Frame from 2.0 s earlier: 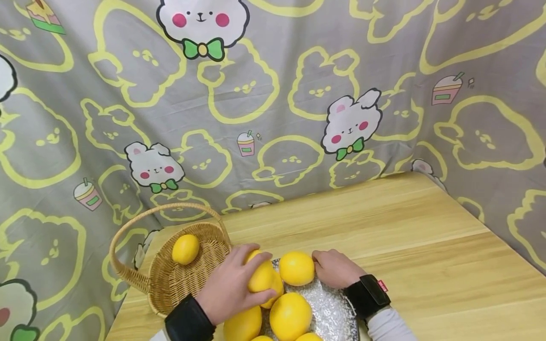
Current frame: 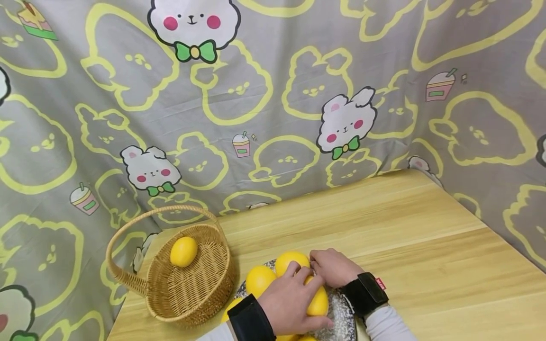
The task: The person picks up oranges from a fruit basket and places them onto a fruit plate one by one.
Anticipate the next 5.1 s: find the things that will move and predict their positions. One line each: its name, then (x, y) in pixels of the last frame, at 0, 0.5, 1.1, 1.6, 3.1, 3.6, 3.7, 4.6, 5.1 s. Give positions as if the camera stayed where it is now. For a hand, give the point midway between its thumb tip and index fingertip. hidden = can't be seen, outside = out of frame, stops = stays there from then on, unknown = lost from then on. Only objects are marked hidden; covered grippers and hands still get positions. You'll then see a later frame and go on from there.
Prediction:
left hand: (334, 302) (334, 308) (330, 306) (315, 301) (262, 283) (238, 269) (235, 267) (213, 259) (208, 258)

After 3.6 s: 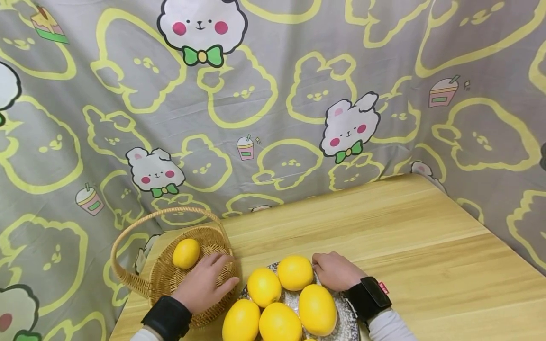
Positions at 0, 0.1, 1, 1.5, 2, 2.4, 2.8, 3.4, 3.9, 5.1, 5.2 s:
left hand: (242, 271) (238, 269) (216, 260) (211, 259) (204, 255) (205, 255) (205, 254) (205, 252) stops

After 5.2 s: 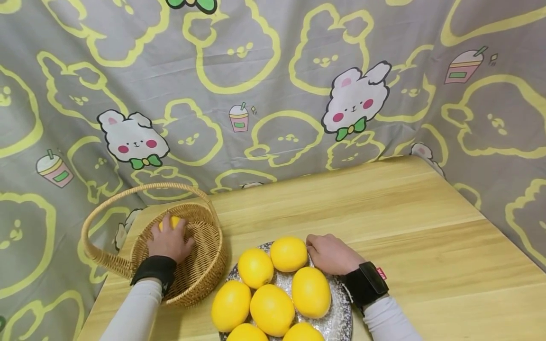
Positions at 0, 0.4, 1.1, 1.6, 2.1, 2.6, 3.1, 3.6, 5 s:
yellow orange: (171, 228) (171, 229) (171, 231) (171, 232) (171, 232) (170, 232) (170, 233) (170, 232) (178, 240)
left hand: (193, 230) (194, 231) (194, 232) (194, 231) (194, 231) (194, 231) (194, 233) (194, 233) (195, 244)

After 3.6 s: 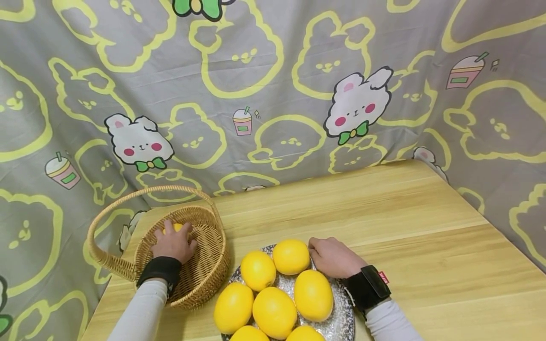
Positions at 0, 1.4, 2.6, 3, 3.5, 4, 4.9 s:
yellow orange: (174, 234) (182, 242) (192, 240) (195, 244) (205, 247) (220, 250) (266, 266)
left hand: (197, 235) (198, 246) (210, 247) (212, 251) (223, 253) (240, 257) (289, 280)

